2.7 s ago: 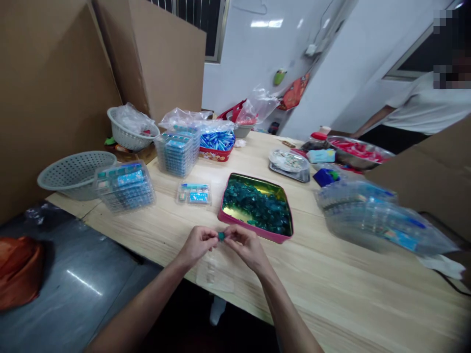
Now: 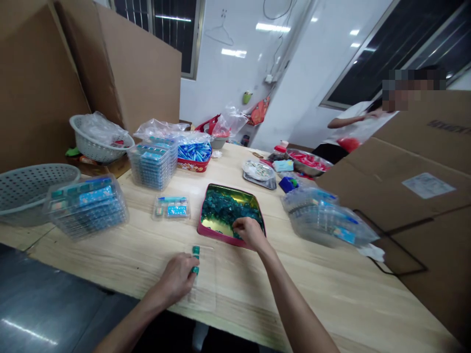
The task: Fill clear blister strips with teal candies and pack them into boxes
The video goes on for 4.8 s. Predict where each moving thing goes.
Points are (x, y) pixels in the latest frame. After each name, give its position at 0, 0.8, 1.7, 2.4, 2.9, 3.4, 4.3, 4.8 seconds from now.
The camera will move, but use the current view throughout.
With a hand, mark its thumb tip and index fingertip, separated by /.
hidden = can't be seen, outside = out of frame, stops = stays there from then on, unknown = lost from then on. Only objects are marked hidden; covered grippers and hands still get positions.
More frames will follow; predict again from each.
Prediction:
clear blister tray: (199, 278) (199, 278) (199, 278) (199, 278) (199, 278) (199, 278) (176, 247) (168, 207)
teal candy: (196, 250) (196, 250) (196, 250) (196, 250) (196, 250) (196, 250) (157, 239) (155, 201)
teal candy: (196, 257) (196, 257) (196, 257) (196, 257) (196, 257) (196, 257) (177, 237) (167, 203)
teal candy: (195, 270) hidden (195, 265) (195, 265) (195, 265) (195, 265) (186, 238) (174, 202)
teal candy: hidden hidden (198, 250) (195, 276) (191, 277) (191, 277) (194, 239) (179, 201)
teal candy: hidden hidden hidden (213, 229) (213, 232) (187, 292) (203, 240) (185, 201)
left hand: (193, 273)/(196, 276) (198, 265)/(200, 269) (200, 257)/(197, 247) (190, 273)/(194, 281) (188, 261)/(192, 263) (181, 272)/(187, 270) (167, 245)/(167, 235) (155, 206)/(156, 203)
right hand: (236, 230)/(230, 231) (213, 220)/(210, 219) (202, 259)/(206, 253) (216, 236)/(210, 238) (213, 234)/(213, 232) (194, 291)/(187, 296) (200, 243)/(198, 237) (187, 199)/(187, 199)

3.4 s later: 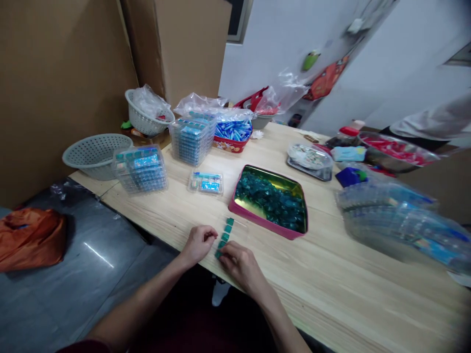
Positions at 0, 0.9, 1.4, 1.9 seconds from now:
clear blister tray: (227, 243) (218, 215) (207, 182) (205, 183)
teal candy: (230, 221) (202, 205) (196, 175) (192, 175)
teal candy: (228, 228) (211, 207) (202, 177) (199, 176)
teal candy: (225, 236) (219, 210) (208, 177) (205, 178)
teal candy: (222, 244) (229, 211) (214, 177) (210, 178)
teal candy: (218, 254) (238, 213) (220, 176) (216, 179)
left hand: (213, 237)/(219, 237) (203, 212)/(202, 204) (192, 178)/(193, 175) (188, 180)/(191, 179)
right hand: (225, 255)/(218, 257) (236, 215)/(235, 209) (222, 175)/(222, 176) (219, 180)/(220, 177)

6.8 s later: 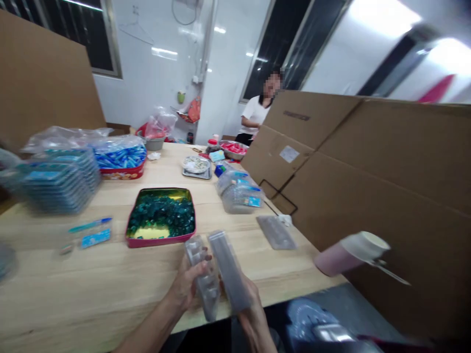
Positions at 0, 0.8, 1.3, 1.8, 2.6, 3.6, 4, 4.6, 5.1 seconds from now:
stack of clear blister trays: (202, 277) (183, 287) (172, 285) (148, 301) (157, 302) (167, 301) (161, 308) (159, 311) (166, 307)
thick stack of clear blister trays: (229, 271) (257, 247) (272, 233) stops
left hand: (204, 262)/(204, 251) (160, 255)/(196, 260) (151, 260)/(182, 266) (154, 273)/(162, 264) (159, 274)/(174, 263) (170, 282)/(174, 258) (166, 286)/(179, 261) (167, 290)/(178, 263) (175, 284)/(174, 263)

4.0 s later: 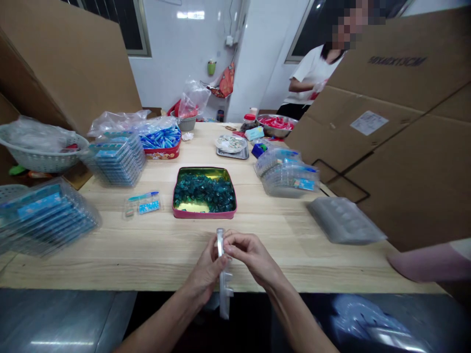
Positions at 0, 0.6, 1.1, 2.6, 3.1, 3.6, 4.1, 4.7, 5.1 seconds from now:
stack of clear blister trays: (223, 273) (222, 275) (223, 272) (219, 272) (220, 275) (216, 276) (207, 275) (203, 276) (202, 277)
clear blister tray: hidden hidden (256, 260) hidden (287, 245) stops
left hand: (229, 256)/(233, 235) (230, 259)/(232, 237) (233, 255)/(225, 237) (228, 253)/(222, 241) (229, 254)/(226, 238) (226, 256)/(224, 242) (213, 253)/(214, 243) (212, 255)/(210, 241) (210, 255)/(209, 242)
right hand: (223, 247)/(223, 253) (222, 248)/(223, 256) (261, 232)/(265, 240) (257, 232)/(263, 239) (219, 246)/(220, 251) (216, 251)/(220, 256) (228, 246)/(234, 251) (201, 245)/(204, 252) (198, 250)/(203, 256)

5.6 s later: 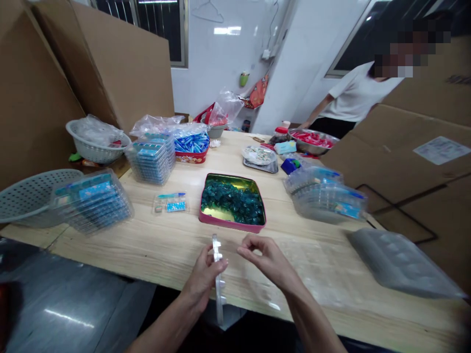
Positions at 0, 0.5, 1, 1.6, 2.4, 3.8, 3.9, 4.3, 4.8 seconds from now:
stack of clear blister trays: (219, 279) (219, 282) (210, 282) (186, 274) (180, 272) (158, 269) (157, 269) (160, 271) (160, 273)
clear blister tray: (263, 277) (268, 268) (268, 268) hidden hidden hidden hidden hidden hidden
clear blister tray: hidden hidden hidden (213, 275) (216, 261) stops
left hand: (228, 256)/(221, 246) (229, 261)/(225, 244) (220, 262)/(218, 246) (190, 250)/(193, 243) (187, 251)/(194, 238) (162, 248)/(172, 235) (163, 248)/(173, 235) (164, 248)/(174, 238) (163, 250)/(169, 235)
right hand: (237, 248)/(245, 256) (220, 251)/(221, 256) (209, 250)/(213, 259) (217, 240)/(224, 248) (180, 243)/(184, 250) (154, 241)/(158, 245) (154, 241)/(160, 246) (156, 244)/(161, 250) (155, 247)/(160, 250)

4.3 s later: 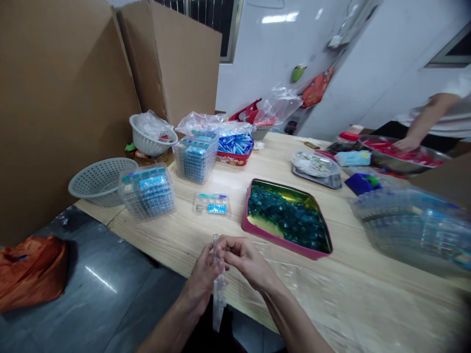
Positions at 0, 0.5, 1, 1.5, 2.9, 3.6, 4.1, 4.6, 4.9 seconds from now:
clear blister tray: hidden hidden hidden hidden hidden (209, 278) (196, 258) (188, 245) (187, 252)
clear blister tray: hidden hidden hidden hidden hidden (230, 287) (246, 278) (224, 264) (217, 262)
left hand: (225, 259)/(226, 246) (222, 261)/(221, 242) (218, 259)/(211, 249) (199, 260)/(200, 242) (222, 253)/(226, 246) (209, 251)/(211, 240) (218, 276)/(222, 253) (195, 260)/(199, 244) (194, 260)/(203, 242)
right hand: (215, 253)/(218, 259) (214, 255)/(218, 259) (212, 252)/(216, 254) (210, 254)/(212, 257) (220, 246)/(223, 252) (232, 250)/(233, 254) (246, 243)/(249, 251) (232, 236)/(232, 240) (200, 285)/(211, 247)

